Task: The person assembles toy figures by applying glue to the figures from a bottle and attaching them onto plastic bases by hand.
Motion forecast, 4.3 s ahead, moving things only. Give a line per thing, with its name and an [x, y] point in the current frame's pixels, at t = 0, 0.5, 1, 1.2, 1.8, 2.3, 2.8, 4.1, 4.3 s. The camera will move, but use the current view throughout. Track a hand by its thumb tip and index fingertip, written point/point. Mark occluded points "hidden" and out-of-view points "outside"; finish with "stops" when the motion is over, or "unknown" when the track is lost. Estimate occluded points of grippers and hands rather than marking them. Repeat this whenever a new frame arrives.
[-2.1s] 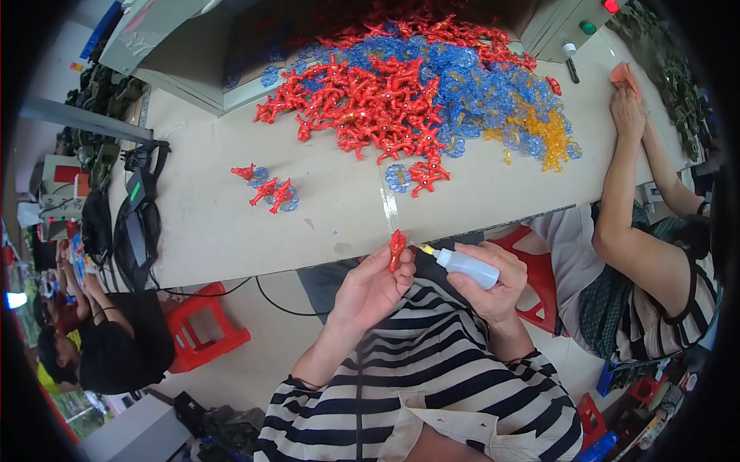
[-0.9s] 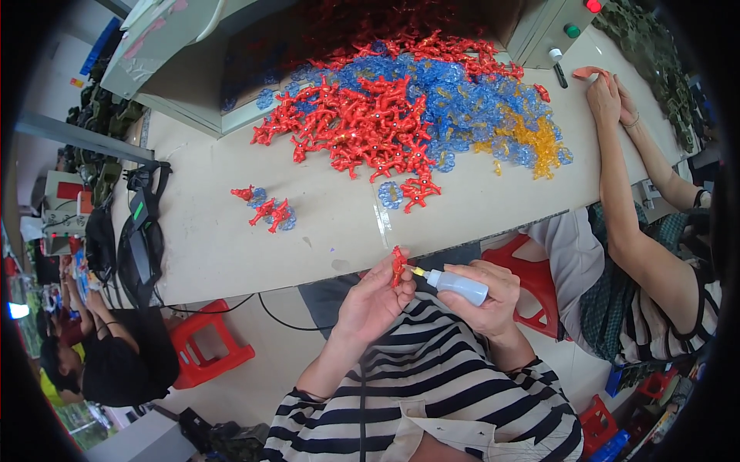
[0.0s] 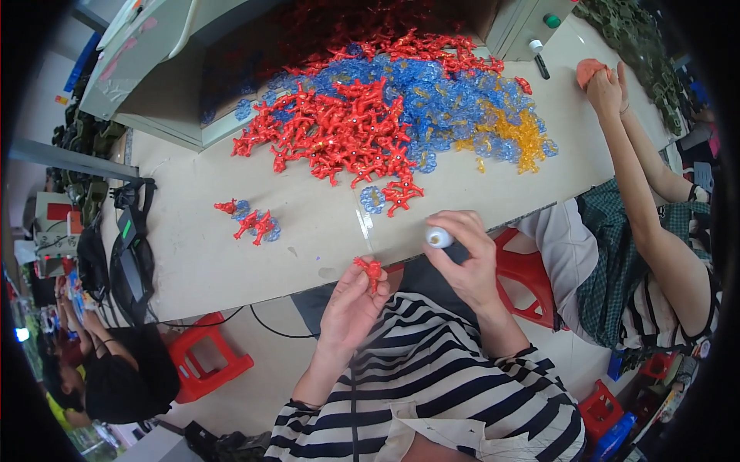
white glue bottle with yellow nozzle: [438, 238] [397, 219] stops
red toy figure: [370, 273] [365, 271] [372, 275] [377, 277] [376, 278] [389, 287] [385, 289] [400, 300] [396, 300]
translucent blue plastic base: [424, 162] [424, 162] [424, 162] [423, 172] [431, 197] [432, 268] [416, 287] [428, 294] [424, 295]
left hand: [360, 278]/[370, 259] [356, 276]/[364, 258] [364, 279]/[371, 264] [370, 282]/[378, 267] [371, 284]/[379, 268] [384, 293]/[396, 277] [380, 295]/[392, 280] [394, 306]/[404, 290] [391, 304]/[401, 288]
right hand: [431, 245]/[433, 222] [456, 188]/[463, 168] [439, 183]/[443, 167] [437, 183]/[440, 162] [443, 207]/[442, 182] [434, 281]/[427, 257] [432, 300]/[414, 266] [429, 305]/[420, 275] [430, 291]/[418, 271]

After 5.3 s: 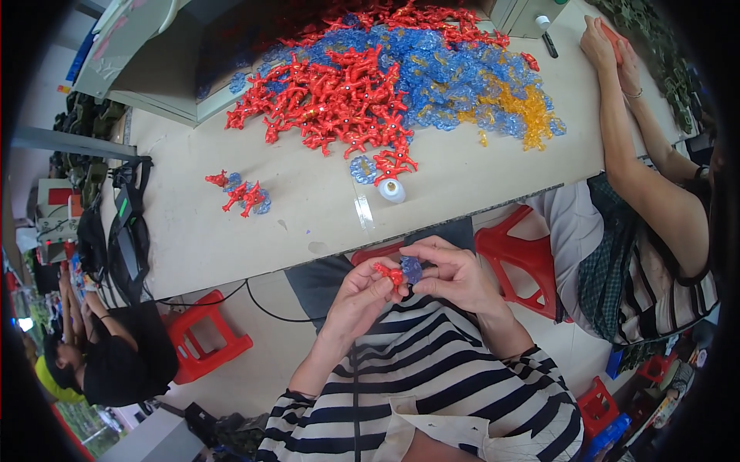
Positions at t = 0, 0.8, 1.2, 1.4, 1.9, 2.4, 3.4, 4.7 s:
red toy figure: [390, 275] [388, 275] [387, 274] [393, 277] [394, 274] [391, 284] [401, 288] [412, 284]
translucent blue plastic base: [410, 269] [413, 276] [408, 277] [412, 279] [415, 278] [407, 289] [420, 296] [422, 273]
left hand: [386, 279]/[395, 264] [394, 282]/[393, 265] [393, 281]/[391, 264] [395, 282]/[395, 268] [396, 284]/[397, 267] [394, 289]/[394, 283] [400, 297]/[395, 290] [402, 281]/[394, 263]
right hand: [416, 286]/[406, 249] [415, 293]/[413, 263] [415, 291]/[413, 266] [422, 285]/[415, 265] [421, 282]/[415, 267] [414, 295]/[413, 281] [412, 305]/[417, 290] [435, 262]/[416, 247]

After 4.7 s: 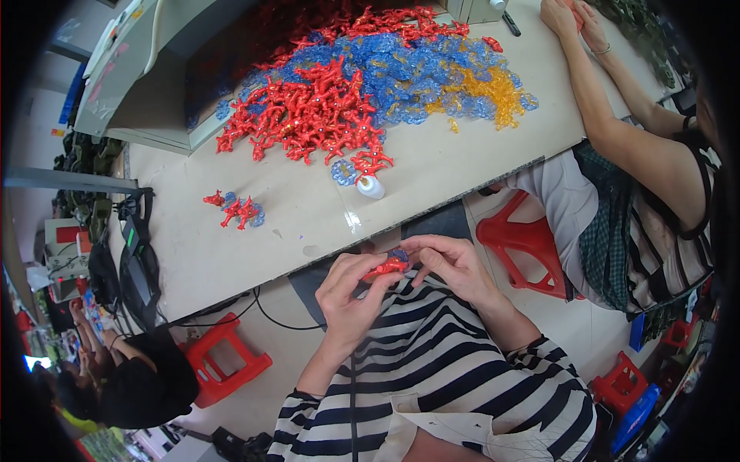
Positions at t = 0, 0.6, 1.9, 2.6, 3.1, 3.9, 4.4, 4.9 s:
red toy figure: [388, 268] [396, 272] [261, 220] hidden hidden [263, 215] stops
translucent blue plastic base: [398, 256] [391, 252] [275, 210] hidden hidden [273, 216] stops
translucent blue plastic base: hidden hidden hidden [613, 332] [622, 393] [503, 218] [424, 153] [421, 151]
left hand: [394, 274]/[382, 256] [385, 276]/[385, 270] [268, 223]/[240, 212] [586, 319]/[615, 337] [601, 378]/[616, 398] [462, 339]/[473, 337] [222, 332]/[479, 423] [174, 250]/[324, 372]
right hand: [423, 251]/[403, 240] [425, 251]/[407, 242] [482, 121]/[490, 109] [596, 327]/[612, 336] [611, 386]/[618, 398] [506, 232]/[517, 223] [435, 173]/[435, 161] [418, 207]/[425, 184]

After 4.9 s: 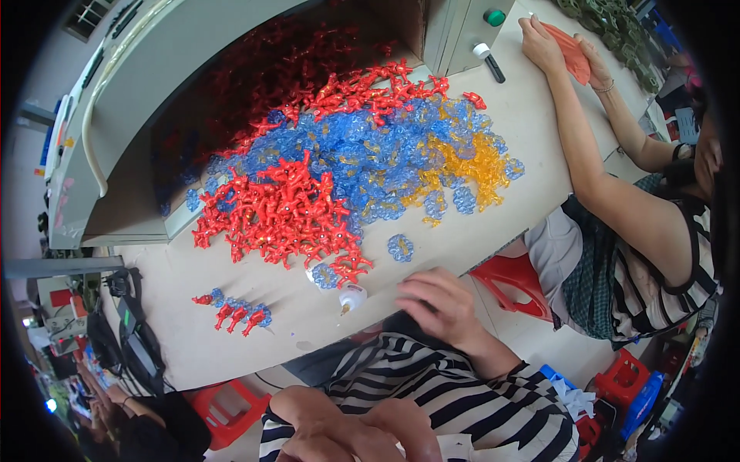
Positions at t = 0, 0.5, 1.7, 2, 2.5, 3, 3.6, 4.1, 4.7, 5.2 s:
white glue bottle with yellow nozzle: [351, 298] [347, 302] [363, 303] [374, 308] [408, 299] [402, 303] [379, 358] [372, 358] [372, 358] [398, 316]
red toy figure: [346, 271] [346, 271] [346, 271] [346, 271] [351, 271] [327, 335] [316, 343] [324, 342] [328, 335] [328, 344]
red toy figure on blue base: [224, 313] [224, 313] [192, 308] stops
left hand: outside outside [242, 304]/[226, 290] [335, 289]/[325, 269] [364, 282]/[351, 260] [336, 333]/[331, 319] [309, 338]/[320, 327] [314, 336]/[329, 328] [319, 332]/[333, 316] [324, 343]/[332, 327]
right hand: [400, 303]/[405, 285] [355, 314]/[360, 279] [364, 308]/[364, 289] [373, 311]/[376, 293] [396, 305]/[401, 281] [400, 312]/[401, 281] [379, 360]/[383, 325] [375, 356]/[372, 333] [374, 357]/[373, 332] [396, 323]/[397, 298]

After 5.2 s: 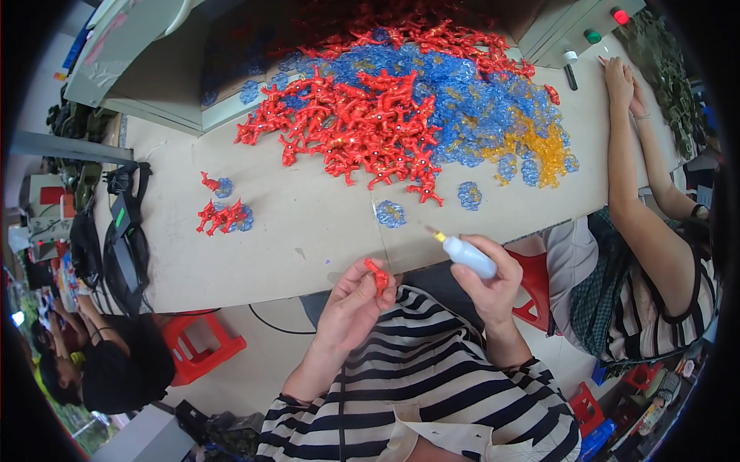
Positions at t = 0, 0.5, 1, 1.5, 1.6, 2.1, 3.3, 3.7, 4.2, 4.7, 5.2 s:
white glue bottle with yellow nozzle: [468, 256] [428, 229] stops
translucent blue plastic base: [469, 195] [469, 195] [467, 199] [467, 246] [464, 261] [439, 276] [440, 278] [443, 277] [441, 278] [433, 289] [432, 294]
red toy figure: [377, 277] [376, 287] [385, 283] [399, 282] [405, 283] [408, 282] [398, 280] [402, 280] [411, 284] stops
left hand: [367, 278]/[379, 261] [368, 287]/[378, 274] [378, 281]/[389, 271] [395, 282]/[406, 270] [401, 282]/[412, 270] [402, 284]/[412, 271] [392, 281]/[400, 267] [395, 280]/[405, 270] [409, 288]/[413, 273] [411, 291]/[405, 278] [410, 291]/[407, 279]
right hand: [451, 269]/[460, 242] [425, 239]/[436, 216] [477, 212]/[474, 184] [461, 262]/[471, 231] [455, 274]/[463, 242] [448, 293]/[440, 259] [440, 295]/[457, 261] [437, 296]/[444, 259] [436, 298]/[441, 262] [433, 297]/[440, 275] [432, 301]/[439, 276]

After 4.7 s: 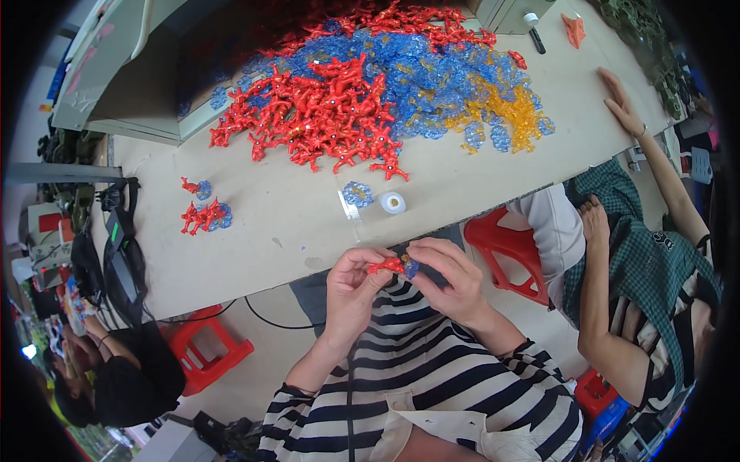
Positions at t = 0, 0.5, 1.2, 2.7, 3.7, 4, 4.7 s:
white glue bottle with yellow nozzle: [393, 203] [393, 203] [393, 203] [393, 203] [393, 203] [401, 207] [436, 194]
translucent blue plastic base: [409, 267] [408, 272] [411, 287] [407, 298] [257, 212] stops
red toy figure: [387, 267] [389, 268] [391, 280] [390, 290] [244, 215] stops
left hand: [387, 270]/[379, 258] [386, 271]/[382, 259] [402, 287]/[394, 271] [403, 295]/[401, 286] [253, 215]/[243, 197] [363, 207]/[364, 184] [388, 173]/[374, 168]
right hand: [411, 275]/[413, 250] [410, 279]/[412, 252] [415, 291]/[417, 271] [406, 303]/[412, 285] [399, 226]/[406, 189] [403, 219]/[405, 191] [426, 202]/[435, 178]

